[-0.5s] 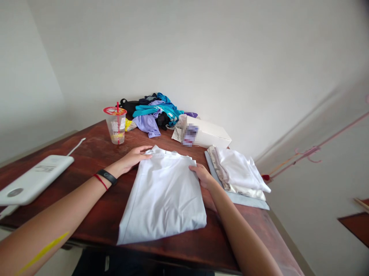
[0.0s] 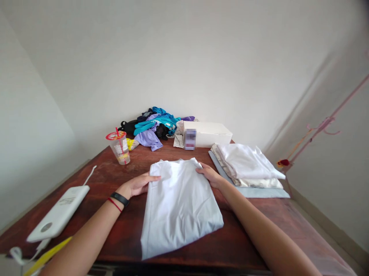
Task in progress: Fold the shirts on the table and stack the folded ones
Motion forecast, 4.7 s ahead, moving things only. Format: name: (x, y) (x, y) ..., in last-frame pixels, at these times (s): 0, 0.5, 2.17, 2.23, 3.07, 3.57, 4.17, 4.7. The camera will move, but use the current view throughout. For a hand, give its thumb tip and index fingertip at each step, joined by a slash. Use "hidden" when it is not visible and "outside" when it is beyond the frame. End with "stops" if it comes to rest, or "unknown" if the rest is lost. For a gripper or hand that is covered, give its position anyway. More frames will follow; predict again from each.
white collared shirt: (179, 203) (183, 197) (247, 161) (246, 160) (254, 161) stops
left hand: (163, 179)/(165, 175) (163, 174)/(156, 161) (224, 155)/(224, 149) (223, 156)/(223, 151) (188, 183)/(192, 185) stops
right hand: (196, 171)/(192, 166) (197, 170)/(194, 165) (251, 148)/(254, 144) (252, 146)/(255, 142) (192, 183)/(187, 181) (194, 185)/(190, 184) stops

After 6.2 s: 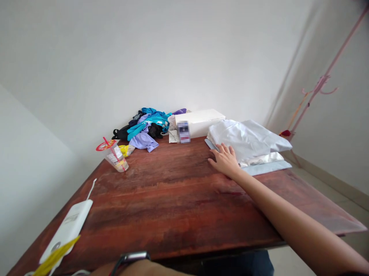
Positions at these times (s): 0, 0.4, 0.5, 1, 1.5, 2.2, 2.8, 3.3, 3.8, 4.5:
white collared shirt: (249, 139) (249, 139) (249, 139) (249, 139) (245, 140) (200, 170) (201, 175) (202, 174) (201, 195) (199, 196)
right hand: (210, 159)/(211, 151) (210, 159)/(211, 151) (210, 159)/(211, 151) (211, 159)/(211, 150) (228, 149)/(223, 144) (187, 191)/(179, 181) (213, 151)/(209, 152) (217, 145)/(215, 142) (206, 152)/(202, 156) (202, 172)/(201, 164)

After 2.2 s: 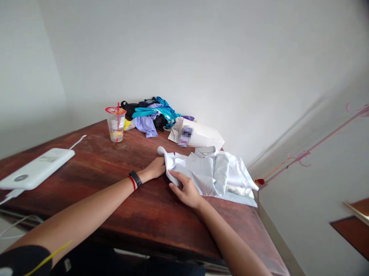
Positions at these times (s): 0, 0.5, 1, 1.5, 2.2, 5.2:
white collared shirt: (197, 170) (193, 176) (191, 177) (187, 190) (179, 194) (181, 195)
right hand: (171, 184)/(167, 173) (209, 161)/(204, 162) (211, 160)/(209, 157) (200, 160)/(193, 163) (186, 176)/(188, 169) unknown

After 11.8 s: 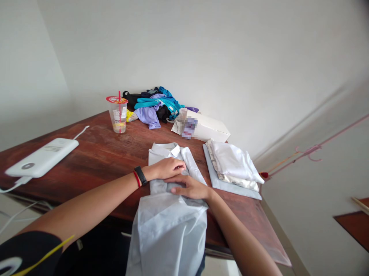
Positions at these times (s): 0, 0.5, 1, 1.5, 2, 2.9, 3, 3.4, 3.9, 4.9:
left hand: (184, 170)/(184, 173) (184, 170)/(182, 174) (184, 170)/(182, 174) (184, 170)/(182, 174) (184, 170)/(182, 174) (180, 168)/(179, 172) (180, 169)/(179, 172) (180, 169)/(179, 172) (178, 170)/(179, 172) (180, 182)/(181, 174)
right hand: (171, 192)/(163, 182) (171, 191)/(163, 182) (170, 191)/(163, 182) (171, 191)/(163, 182) (170, 189)/(164, 183) (194, 168)/(196, 159) (195, 168)/(198, 159) (208, 165)/(204, 158) (218, 157)/(214, 151) unknown

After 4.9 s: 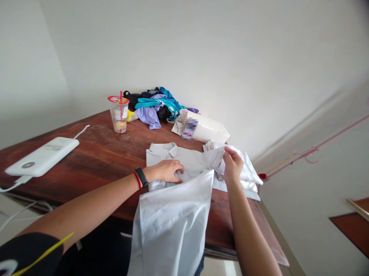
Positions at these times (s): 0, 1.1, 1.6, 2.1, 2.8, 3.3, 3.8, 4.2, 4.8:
white collared shirt: (174, 199) (174, 201) (174, 201) (174, 201) (174, 193) (176, 195) (177, 194) (176, 195) (182, 193)
left hand: (180, 183)/(182, 175) (179, 181)/(178, 176) (179, 180)/(181, 176) (180, 185)/(182, 177) (169, 161)/(174, 162) (166, 155)/(170, 156) (174, 164)/(175, 169) (171, 165)/(168, 171) (180, 167)/(185, 155)

